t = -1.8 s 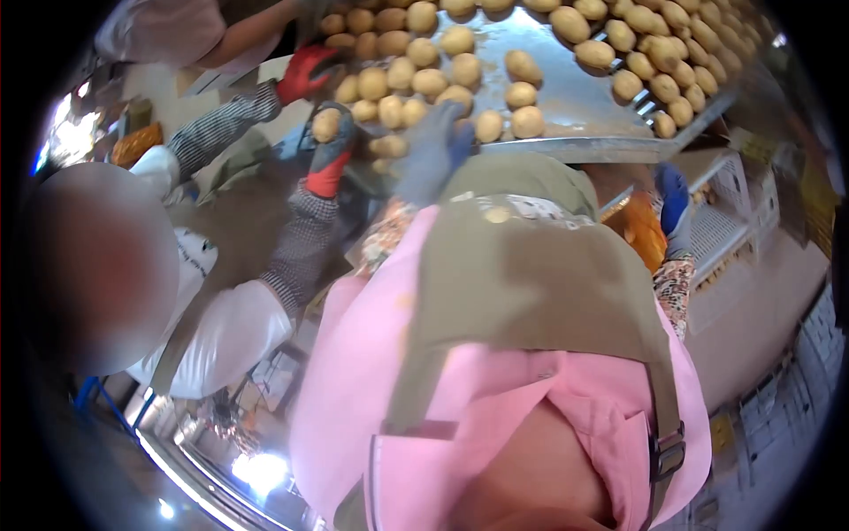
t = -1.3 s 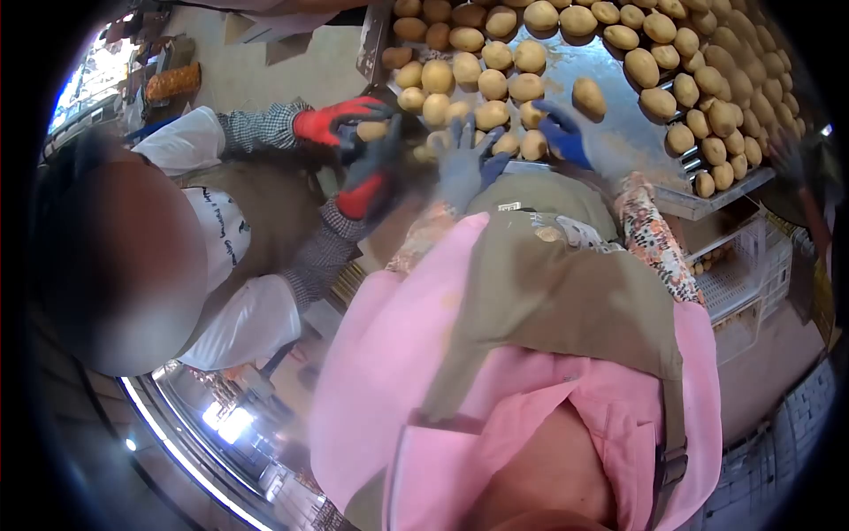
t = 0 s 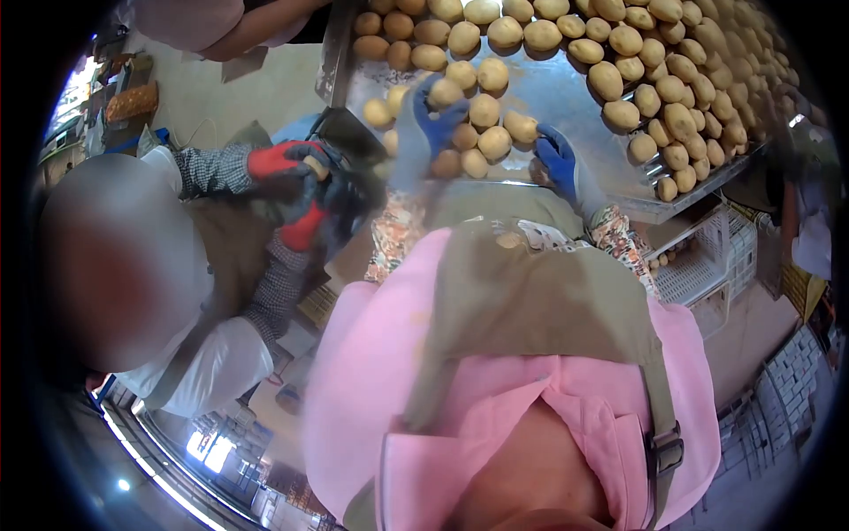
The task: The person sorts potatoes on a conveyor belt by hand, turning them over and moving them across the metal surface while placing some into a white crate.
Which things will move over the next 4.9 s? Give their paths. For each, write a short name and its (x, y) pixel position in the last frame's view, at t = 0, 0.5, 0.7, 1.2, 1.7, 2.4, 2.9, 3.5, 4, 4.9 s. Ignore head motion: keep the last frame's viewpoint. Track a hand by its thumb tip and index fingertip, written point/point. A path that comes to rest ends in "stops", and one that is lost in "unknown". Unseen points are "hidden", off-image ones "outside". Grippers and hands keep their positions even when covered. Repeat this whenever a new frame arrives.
yellow potato: (446, 94) (529, 150) (538, 155) hidden hidden hidden hidden hidden hidden hidden
yellow potato: hidden hidden hidden hidden hidden hidden hidden hidden (427, 146) (571, 158)
left hand: (464, 108)/(449, 83) (540, 182)/(511, 130) (542, 187)/(524, 139) (429, 145)/(409, 122) (470, 151)/(444, 111) (419, 153)/(377, 133) (422, 126)/(393, 108) (414, 154)/(390, 141) (409, 142)/(429, 133) (521, 181)/(526, 161)
right hand: (538, 142)/(534, 131) (552, 139)/(518, 130) (557, 145)/(524, 138) (626, 237)/(627, 232) (520, 90)/(513, 64) (578, 153)/(575, 124) (595, 105)/(592, 89) (570, 77)/(562, 63) (484, 150)/(478, 130) (562, 154)/(558, 134)

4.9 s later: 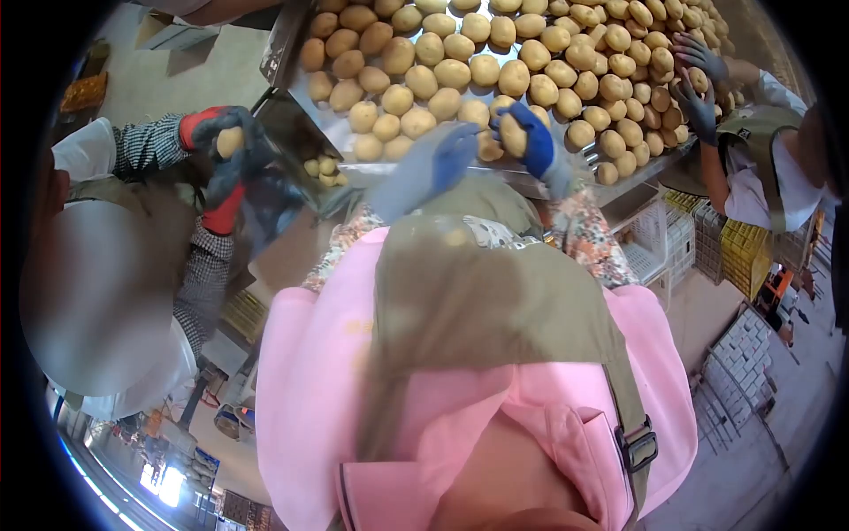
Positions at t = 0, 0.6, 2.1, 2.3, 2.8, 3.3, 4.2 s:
yellow potato: hidden hidden (504, 135) (489, 149) (528, 174) hidden hidden
left hand: (463, 152)/(468, 132) (439, 119)/(427, 85) (465, 155)/(446, 106) (504, 168)/(485, 117) (469, 180)/(465, 132) (439, 121)/(439, 92) (382, 96)/(367, 72)
right hand: (503, 129)/(500, 113) (464, 145)/(458, 129) (489, 158)/(513, 112) (493, 180)/(505, 135) (531, 184)/(528, 163) (521, 137)/(525, 122) (396, 148)/(381, 131)

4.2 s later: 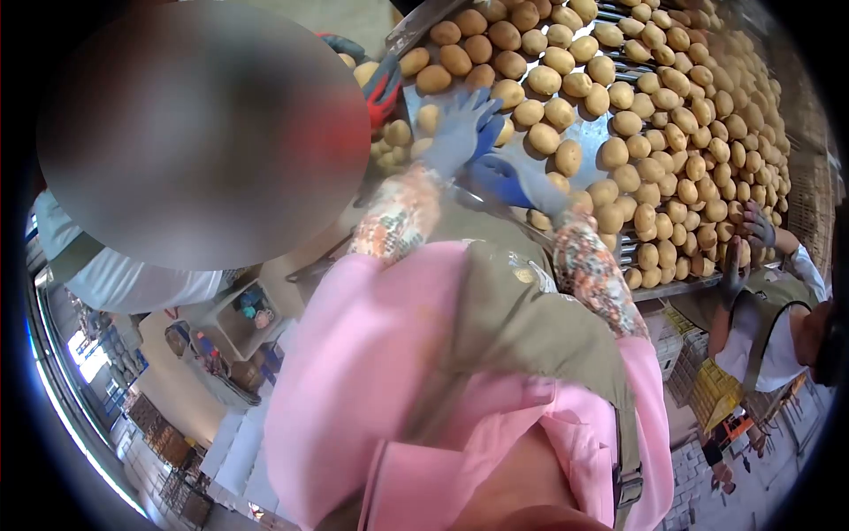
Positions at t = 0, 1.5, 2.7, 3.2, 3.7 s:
left hand: (495, 130)/(493, 102) (511, 131)/(501, 99) (430, 168)/(434, 145) (429, 164)/(428, 150) (411, 168)/(416, 154)
right hand: (488, 183)/(481, 160) (509, 175)/(503, 161) (564, 218)/(569, 197) (563, 229)/(571, 203) (578, 247)/(585, 224)

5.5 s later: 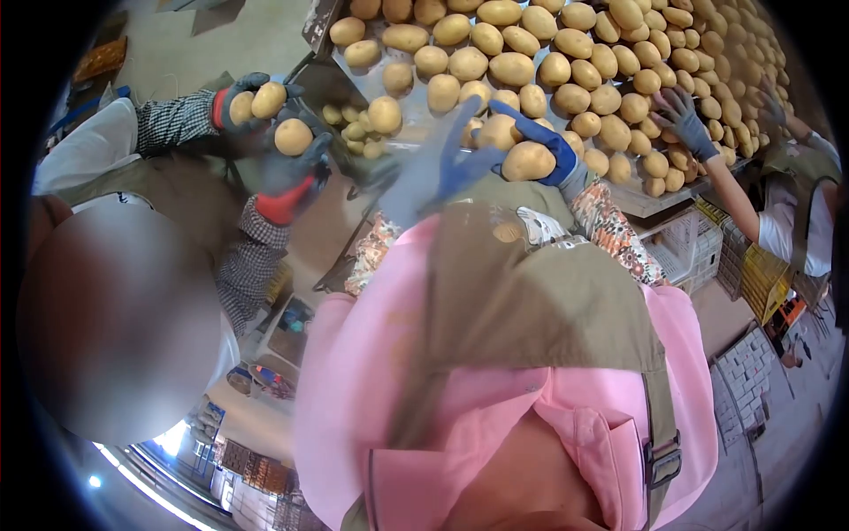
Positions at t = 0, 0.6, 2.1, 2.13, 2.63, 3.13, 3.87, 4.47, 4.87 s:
oval yellow potato: (528, 162) (546, 155) (617, 226) (617, 226) (609, 270) hidden hidden hidden hidden
yellow potato: (499, 131) (537, 117) (634, 194) (633, 195) (608, 249) hidden hidden hidden hidden
left hand: (484, 141)/(462, 97) (481, 74)/(467, 54) (464, 146)/(455, 109) (466, 145)/(457, 108) (458, 135)/(448, 106) (486, 127)/(485, 93) (423, 93)/(397, 76) (436, 85)/(420, 58) (422, 127)/(416, 103)
right hand: (508, 155)/(498, 110) (569, 107)/(529, 93) (654, 192)/(624, 168) (654, 193)/(625, 169) (613, 244)/(605, 241) (516, 130)/(507, 111) (476, 111)/(462, 94) (490, 138)/(484, 127) (550, 139)/(543, 123)

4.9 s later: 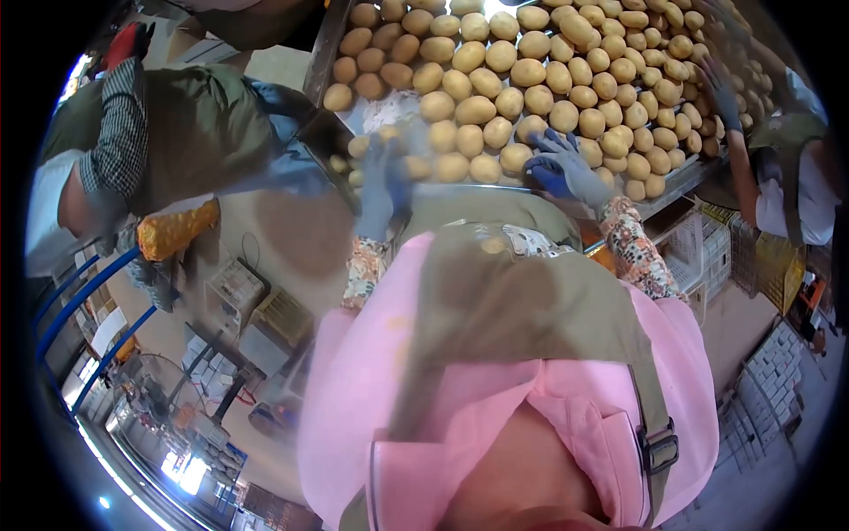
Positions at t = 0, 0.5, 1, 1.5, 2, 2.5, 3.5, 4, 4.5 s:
large yellow potato: hidden hidden (464, 156) (516, 184) (507, 174) (483, 178) (473, 169) (468, 179) (474, 185)
left hand: (403, 166)/(394, 140) (427, 151)/(398, 122) (474, 166)/(454, 136) (517, 212)/(496, 152) (517, 204)/(480, 156) (496, 208)/(467, 157) (482, 197)/(460, 152) (445, 170)/(467, 146) (372, 145)/(393, 125)
right hand: (538, 162)/(527, 144) (482, 161)/(472, 145) (511, 183)/(507, 158) (518, 202)/(506, 153) (513, 187)/(499, 151) (494, 177)/(484, 149) (467, 178)/(464, 149) (478, 152)/(463, 160) (480, 159)/(463, 164)

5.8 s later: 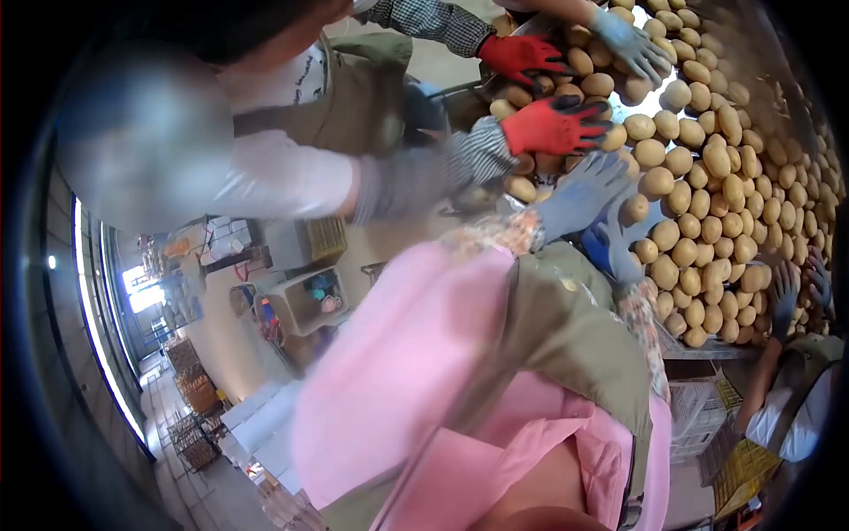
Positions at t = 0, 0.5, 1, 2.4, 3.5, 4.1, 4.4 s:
left hand: (612, 196)/(626, 172) (546, 195)/(559, 170) (630, 180)/(642, 159) (618, 186)/(624, 160) (556, 184)/(558, 146) (461, 239)/(452, 216) (441, 269)/(433, 251)
right hand: (725, 280)/(720, 259) (626, 251)/(622, 232) (573, 222)/(569, 206) (583, 226)/(577, 215) (607, 271)/(601, 258) (559, 104)/(565, 79) (501, 159)/(503, 132)

